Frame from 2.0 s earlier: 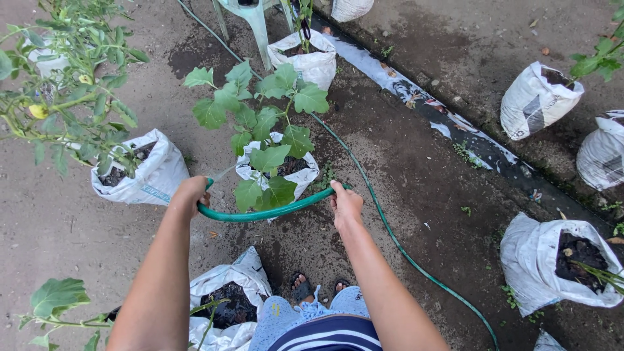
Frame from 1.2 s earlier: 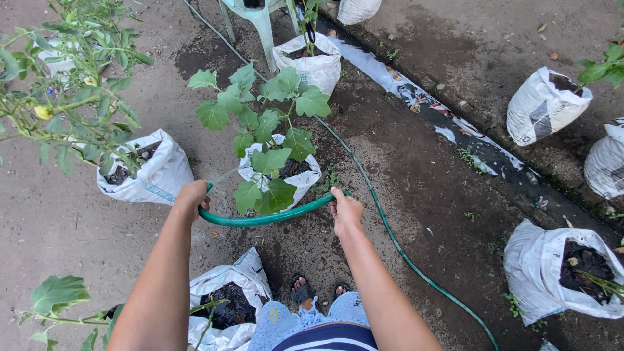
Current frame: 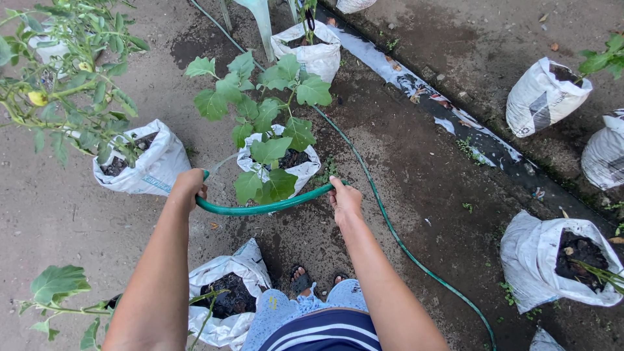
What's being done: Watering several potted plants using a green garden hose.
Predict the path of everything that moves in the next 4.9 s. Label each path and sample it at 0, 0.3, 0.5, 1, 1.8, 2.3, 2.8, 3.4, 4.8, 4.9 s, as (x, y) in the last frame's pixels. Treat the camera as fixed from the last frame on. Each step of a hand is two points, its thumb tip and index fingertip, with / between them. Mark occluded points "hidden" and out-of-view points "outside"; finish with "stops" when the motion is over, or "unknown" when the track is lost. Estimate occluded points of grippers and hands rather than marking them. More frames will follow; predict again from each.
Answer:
green garden hose: (269, 208) (268, 208) (267, 209) (268, 208) (270, 208) (275, 207) (276, 210) (261, 208) (289, 155) (296, 123)
left hand: (202, 174)/(204, 180) (200, 176)/(201, 181) (200, 177)/(201, 183) (199, 177)/(201, 184) (199, 176)/(200, 184) (200, 179)/(205, 184) (194, 176)/(196, 185) (178, 185)/(184, 196) (193, 107)/(196, 103) (203, 73)/(208, 70)
right hand: (332, 177)/(334, 184) (329, 177)/(332, 185) (329, 178)/(332, 185) (329, 175)/(333, 182) (339, 185)/(336, 181) (337, 183)/(357, 174) (343, 187)/(364, 185) (343, 178)/(350, 168) (350, 86)/(347, 74) (359, 50)/(358, 41)

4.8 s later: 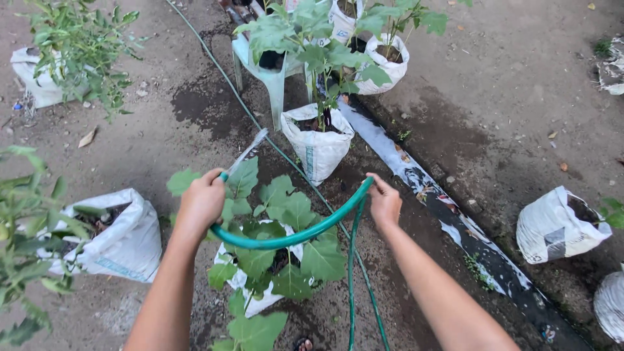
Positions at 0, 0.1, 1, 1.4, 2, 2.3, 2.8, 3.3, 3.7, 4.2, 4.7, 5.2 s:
green garden hose: (293, 239) (308, 211) (350, 166) (347, 153) (342, 152) (329, 155) (318, 158) (312, 158) (311, 161) (313, 160) (310, 157) (311, 154)
left hand: (216, 179)/(222, 171) (236, 153)/(242, 147) (285, 119)/(283, 117) (278, 115)/(275, 114) (280, 117)/(279, 117) (274, 120)/(274, 121) (268, 131)/(273, 136) (260, 137)/(267, 141) (259, 134)/(265, 139) (266, 131)/(268, 138) (264, 122)/(267, 130) (266, 119)/(269, 127)
right hand: (370, 185)/(370, 173) (386, 157)/(387, 148) (412, 120)/(411, 112) (403, 113)/(401, 106) (394, 125)/(393, 118) (377, 129)/(376, 123) (362, 137)/(362, 131) (353, 131)/(351, 124) (352, 135)/(351, 128) stops

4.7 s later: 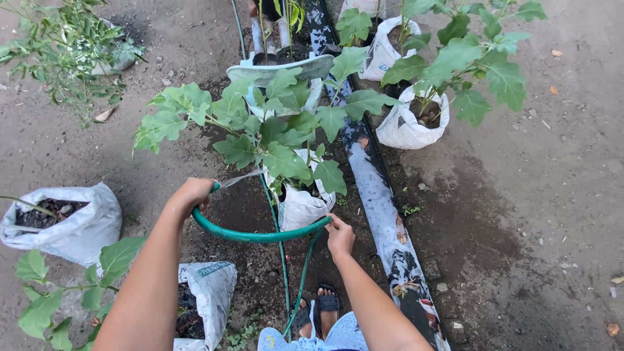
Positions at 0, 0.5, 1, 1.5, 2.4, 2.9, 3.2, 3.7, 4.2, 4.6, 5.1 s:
green garden hose: (255, 238) (258, 235) (259, 237) (265, 240) (277, 259) (274, 264) (271, 265) (279, 266) (306, 247) stops
left hand: (215, 184)/(215, 194) (216, 183)/(216, 192) (218, 185)/(217, 195) (221, 189)/(224, 196) (223, 206)/(231, 211) (217, 212)/(223, 207) (207, 217)/(216, 209) (208, 210)/(212, 204) (227, 200)/(229, 193) (228, 204)/(227, 195) (230, 206)/(228, 197)
right hand: (327, 224)/(329, 214) (327, 226)/(331, 216) (328, 226)/(331, 218) (331, 229)/(333, 220) (328, 232)/(331, 224) (323, 224)/(324, 213) (326, 210)/(318, 205) (306, 213)/(305, 211) (313, 204)/(305, 197) (307, 203)/(302, 199) (305, 204)/(301, 201)

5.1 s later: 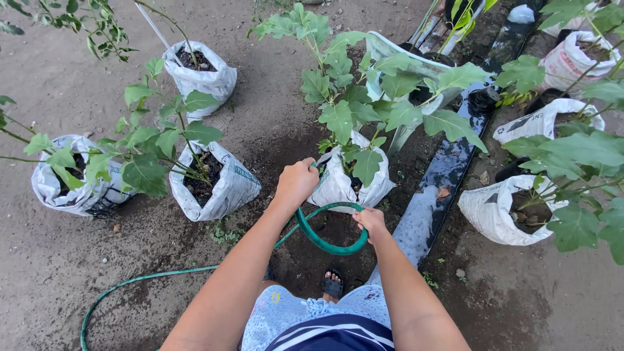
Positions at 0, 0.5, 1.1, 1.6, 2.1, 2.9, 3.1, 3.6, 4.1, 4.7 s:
green garden hose: (333, 250) (334, 253) (335, 260) (330, 262) (332, 263) (332, 265) (332, 268) (328, 267) (328, 276) (330, 276)
left hand: (311, 167)/(314, 160) (313, 171)/(315, 167) (312, 180)/(314, 174) (306, 181)/(309, 174) (306, 181)/(309, 174) (309, 183)/(311, 180) (307, 187)/(308, 183) (303, 190)/(304, 185) (305, 195)/(306, 189) (322, 194)/(324, 189)
right hand: (356, 215)/(355, 210) (354, 219)/(354, 214) (355, 224)/(354, 218) (353, 224)/(354, 216) (353, 226)/(358, 218) (356, 228)/(360, 220) (356, 231)/(361, 223) (355, 232)/(361, 224) (354, 239)/(359, 243) (357, 245)/(357, 249)

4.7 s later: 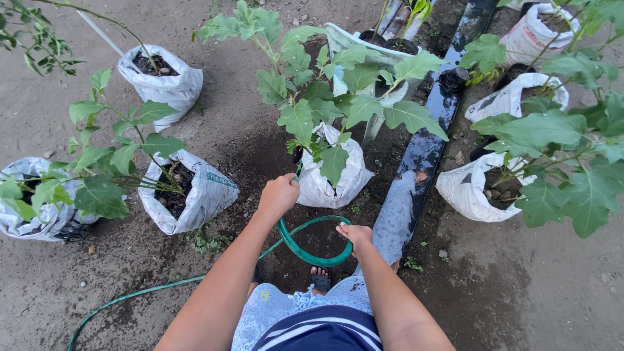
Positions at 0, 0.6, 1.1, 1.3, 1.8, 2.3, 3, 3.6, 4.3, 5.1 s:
green garden hose: (318, 261) (341, 273) (377, 289) (379, 292) (382, 290) (379, 286) (381, 285) (382, 292) (382, 295) (387, 296)
left hand: (293, 183)/(295, 177) (357, 184)/(359, 176) (447, 222)/(454, 209) (451, 223)/(458, 211) (458, 221)/(463, 211) (461, 218)/(467, 207) (462, 214)/(467, 203) (455, 218)/(460, 206) (461, 223)/(465, 212) (467, 223)/(474, 211)
right hand: (343, 223)/(343, 227) (387, 229)/(384, 232) (428, 258)/(424, 257) (427, 261)/(424, 259) (425, 265)/(424, 261) (427, 264)/(424, 261) (436, 263)/(430, 263) (438, 269)/(431, 271) stops

